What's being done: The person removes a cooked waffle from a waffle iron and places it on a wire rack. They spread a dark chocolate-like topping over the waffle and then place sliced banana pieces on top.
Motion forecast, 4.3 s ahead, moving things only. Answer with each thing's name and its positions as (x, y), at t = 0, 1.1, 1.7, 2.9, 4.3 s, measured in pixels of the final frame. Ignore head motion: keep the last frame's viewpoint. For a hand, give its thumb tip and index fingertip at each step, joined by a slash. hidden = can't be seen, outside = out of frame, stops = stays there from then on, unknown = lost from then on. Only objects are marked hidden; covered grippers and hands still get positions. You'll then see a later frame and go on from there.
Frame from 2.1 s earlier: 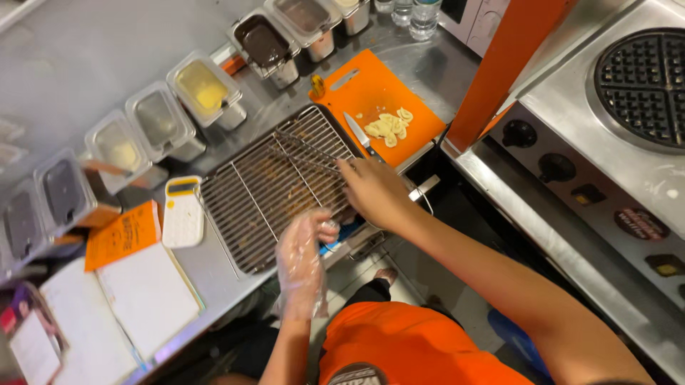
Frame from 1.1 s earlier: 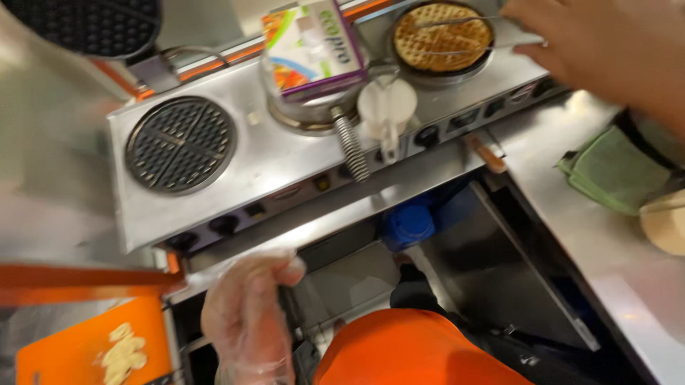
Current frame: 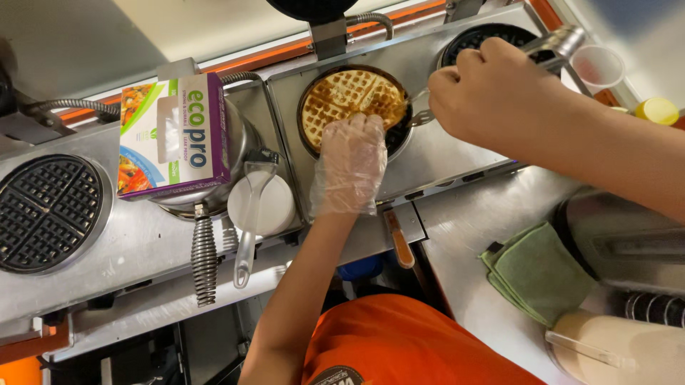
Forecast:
metal tongs: (471, 88) (450, 31) (480, 30) (485, 44) (441, 53)
round waffle: (351, 107) (346, 79) (353, 77) (383, 69) (401, 75)
left hand: (380, 136)/(371, 130) (394, 119)/(376, 119) (393, 108)/(386, 98) (415, 99)/(393, 91) (362, 70)/(367, 57)
right hand: (472, 98)/(472, 99) (447, 47)/(449, 48) (495, 27)/(468, 24) (499, 38)/(476, 39) (457, 64)/(451, 46)

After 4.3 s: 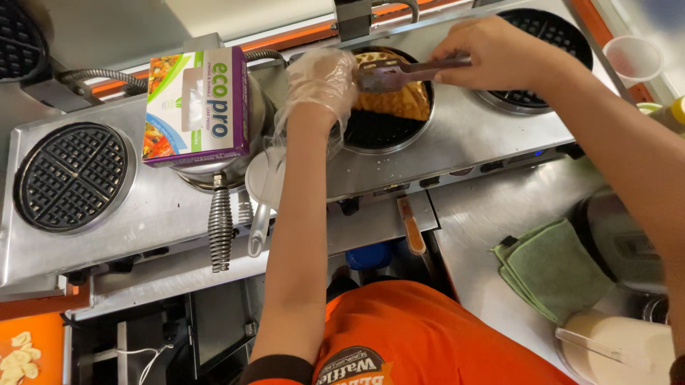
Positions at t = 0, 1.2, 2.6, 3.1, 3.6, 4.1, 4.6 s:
metal tongs: (417, 71) (271, 226) outside outside outside outside outside
round waffle: (387, 88) (187, 226) outside outside outside outside outside
left hand: (345, 80)/(351, 68) (119, 272)/(180, 200) outside outside outside outside outside
right hand: (439, 81)/(436, 62) (309, 241)/(283, 218) outside outside outside outside outside

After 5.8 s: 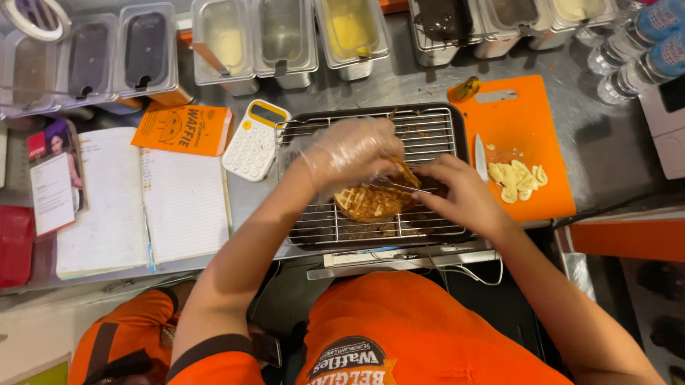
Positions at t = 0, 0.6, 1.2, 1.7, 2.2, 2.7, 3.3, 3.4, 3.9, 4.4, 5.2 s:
metal tongs: (412, 187) (473, 161) (459, 181) (490, 177) (539, 169) (454, 220) (485, 184) (405, 222) (444, 181) (436, 204) (416, 223)
round waffle: (375, 190) (453, 139) (443, 162) (471, 154) (531, 140) (405, 186) (471, 159) (374, 224) (418, 180) (412, 184) (363, 187)
left hand: (392, 174)/(393, 165) (306, 207)/(298, 191) (287, 203)/(281, 187) (299, 195)/(297, 178) (356, 180)/(338, 154) (393, 167)/(397, 154) (309, 155)/(309, 133) (317, 157)/(316, 134) (370, 173)/(354, 143) (408, 182)/(412, 163) (341, 178)/(336, 160)
right hand: (418, 195)/(419, 174) (477, 189)/(486, 184) (480, 209)/(487, 203) (498, 201)/(507, 198) (535, 197)/(554, 199) (462, 238)/(462, 216) (489, 205)/(498, 205) (435, 236)/(448, 233) (460, 207)/(463, 196) (434, 215)/(442, 197) (430, 241)/(434, 228)

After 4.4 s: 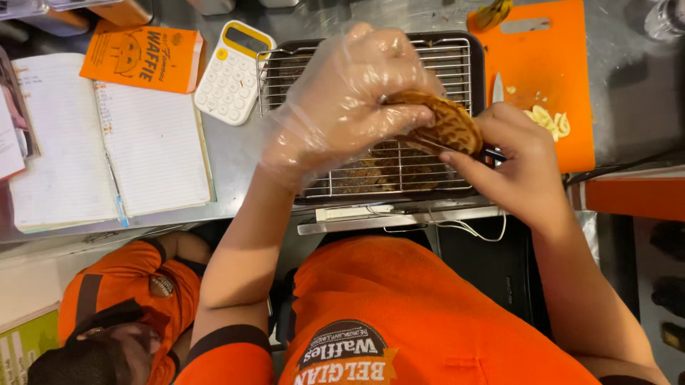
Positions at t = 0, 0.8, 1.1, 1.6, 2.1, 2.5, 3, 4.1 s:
metal tongs: (455, 148) (424, 170) (418, 201) (442, 155) (447, 164) (447, 147) (456, 187) (435, 166)
round waffle: (430, 122) (364, 127) (350, 117) (345, 116) (345, 131) (334, 132) stops
left hand: (430, 118)/(437, 91) (338, 115)/(331, 93) (378, 107)/(349, 61) (380, 119)/(361, 77) (391, 130)/(369, 76) (380, 144)/(375, 93) (374, 136)/(376, 92) (377, 137)/(357, 82)
right hand: (451, 161)/(463, 139) (440, 190)/(445, 176) (436, 222)/(436, 201) (451, 171)/(454, 155) (458, 176)/(458, 161) (458, 158)/(458, 145) (451, 204)/(448, 189) (445, 181)/(444, 167)

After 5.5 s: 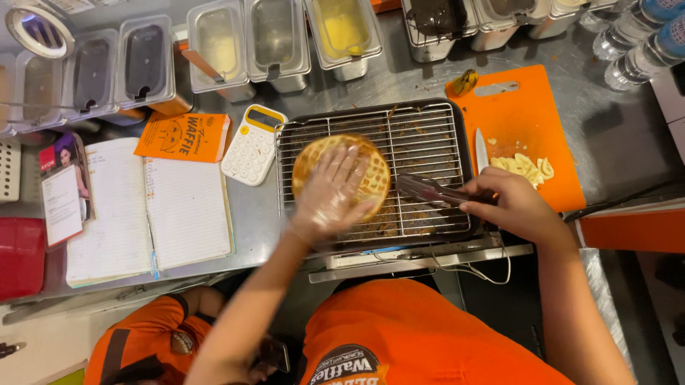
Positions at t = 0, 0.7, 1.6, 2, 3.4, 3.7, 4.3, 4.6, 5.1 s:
metal tongs: (449, 196) (405, 143) (428, 204) (432, 179) (435, 194) (433, 190) (437, 213) (430, 188) (457, 176)
round waffle: (340, 180) (332, 171) (341, 178) (372, 186) (401, 186) (408, 176) (378, 214) (388, 186) (395, 166)
left hand: (376, 199)/(367, 151) (355, 166)/(343, 126) (332, 150)/(318, 135) (362, 157)/(367, 142) (371, 158)/(392, 157) (363, 155)/(392, 157) (378, 173)/(398, 157) (311, 119)/(371, 136) (343, 155)/(382, 145)
right hand: (463, 210)/(461, 199) (415, 154)/(419, 143) (438, 219)/(444, 206) (451, 203)/(452, 175) (439, 210)/(444, 212) (435, 206)/(439, 205) (457, 231)/(453, 209) (449, 207)/(461, 211) (454, 199)/(459, 186)

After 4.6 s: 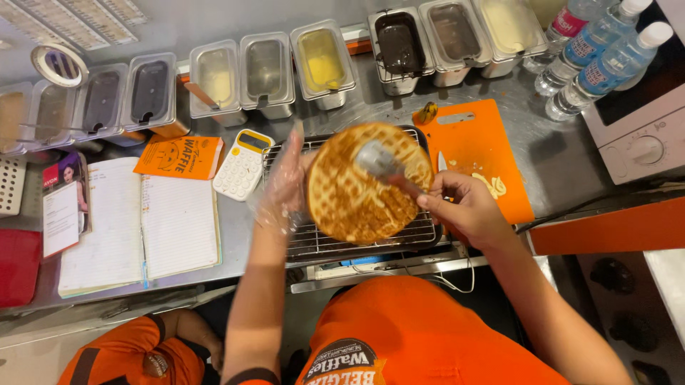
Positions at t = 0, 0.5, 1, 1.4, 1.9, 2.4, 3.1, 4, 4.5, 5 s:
metal tongs: (407, 185) (429, 175) (495, 134) (489, 137) stops
round waffle: (369, 183) (377, 169) (358, 178) (340, 181) (324, 144) (317, 63) (370, 58) (356, 174) stops
chocolate-coated spreading spatula: hidden hidden (421, 71) (421, 71) (416, 66) (420, 62) (419, 46) (413, 183) (405, 189) (404, 172)
left hand: (302, 122)/(354, 139) (330, 160)/(364, 151) (317, 166)/(346, 155) (301, 159)/(332, 142) (277, 130)/(308, 117) (267, 52)/(301, 37) (315, 25)/(358, 20) (343, 153)/(339, 141) (333, 160)/(345, 136) (350, 163)/(352, 140)
right hand: (424, 202)/(435, 206) (428, 195)/(432, 185) (496, 148)/(503, 135) (478, 115)/(488, 78) (452, 83)/(448, 71) (435, 65)/(434, 76) (442, 58)/(441, 56) (436, 200)/(437, 192) (422, 208)/(421, 198) (420, 191)/(418, 181)

